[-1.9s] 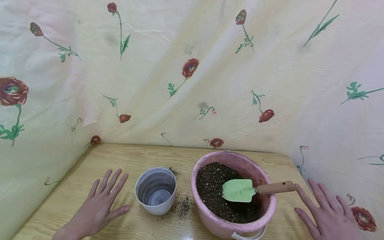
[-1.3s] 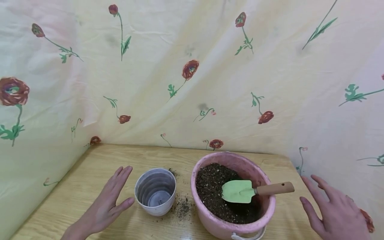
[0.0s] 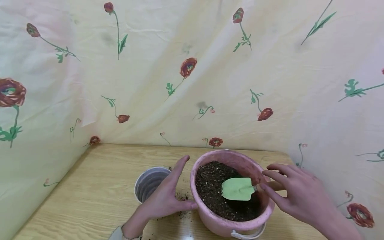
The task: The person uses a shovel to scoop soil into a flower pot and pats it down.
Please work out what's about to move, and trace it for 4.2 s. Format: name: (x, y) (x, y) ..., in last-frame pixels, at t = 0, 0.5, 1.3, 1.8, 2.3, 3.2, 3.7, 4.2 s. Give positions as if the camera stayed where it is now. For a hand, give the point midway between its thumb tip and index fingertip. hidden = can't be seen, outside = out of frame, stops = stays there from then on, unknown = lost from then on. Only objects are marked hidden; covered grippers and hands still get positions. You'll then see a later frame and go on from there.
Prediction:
green hand shovel with wooden handle: (253, 189) (253, 189) (256, 191) (251, 192) (234, 191) (230, 191) (230, 189) (230, 187)
left hand: (198, 179) (210, 180) unknown
right hand: (267, 181) (266, 188) (268, 197) (261, 198) (248, 197) (242, 195) (239, 193) (239, 189)

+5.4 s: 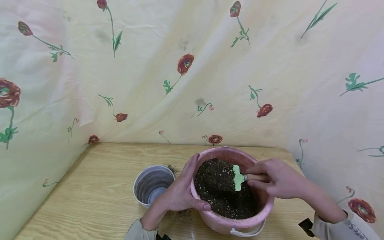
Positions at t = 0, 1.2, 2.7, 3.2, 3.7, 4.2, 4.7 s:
green hand shovel with wooden handle: (243, 178) (227, 173) (183, 159) (176, 163) (172, 168) stops
left hand: (208, 177) (189, 177) (156, 174) (154, 177) stops
right hand: (252, 181) (245, 181) (199, 164) (192, 165) (187, 168) (187, 167) (186, 162)

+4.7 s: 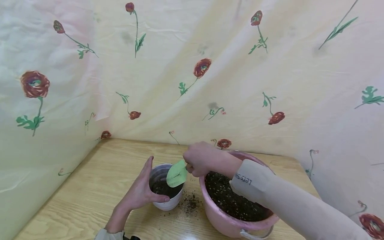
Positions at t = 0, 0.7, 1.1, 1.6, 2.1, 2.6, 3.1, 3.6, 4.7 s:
green hand shovel with wooden handle: (185, 167) (190, 164) (204, 158) (223, 159) (241, 162) (253, 168) (260, 174) (267, 183) (255, 183)
right hand: (200, 163) (208, 161) (222, 161) (238, 164) (249, 162) (262, 169) (270, 177) (283, 187) (275, 182)

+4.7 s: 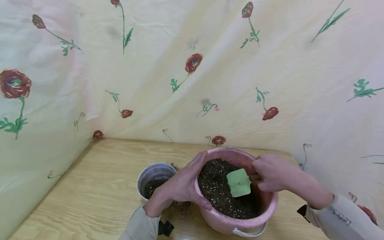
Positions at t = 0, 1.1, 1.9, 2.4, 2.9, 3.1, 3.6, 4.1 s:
green hand shovel with wooden handle: (248, 180) (230, 185) (229, 186) (230, 186) (235, 183) (238, 182) (246, 180) (259, 181)
right hand: (268, 179) (241, 183) (243, 186) (242, 188) (246, 185) (249, 184) (258, 185) (274, 186)

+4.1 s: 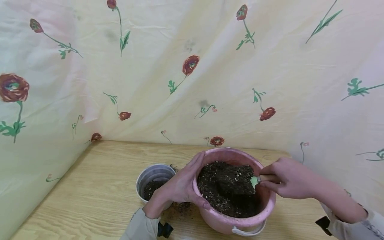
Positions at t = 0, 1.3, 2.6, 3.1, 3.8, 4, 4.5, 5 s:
green hand shovel with wooden handle: (256, 180) (248, 171) (208, 158) (191, 161) (179, 169) (177, 169) (179, 166) (195, 160)
left hand: (215, 176) (205, 174) (176, 169) (168, 172) (162, 175) unknown
right hand: (272, 185) (257, 176) (224, 163) (207, 163) (193, 166) (192, 165) (194, 164) (211, 163)

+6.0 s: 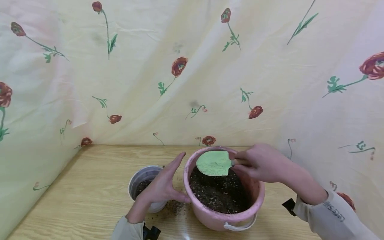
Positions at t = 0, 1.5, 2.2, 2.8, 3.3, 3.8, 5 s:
green hand shovel with wooden handle: (230, 163) (235, 190) (226, 196) (224, 193) (221, 186) (223, 184) (222, 168)
left hand: (194, 175) (199, 175) (199, 175) (198, 175) (199, 175) (197, 173) (176, 172)
right hand: (244, 169) (252, 189) (241, 199) (238, 196) (236, 190) (237, 188) (231, 171)

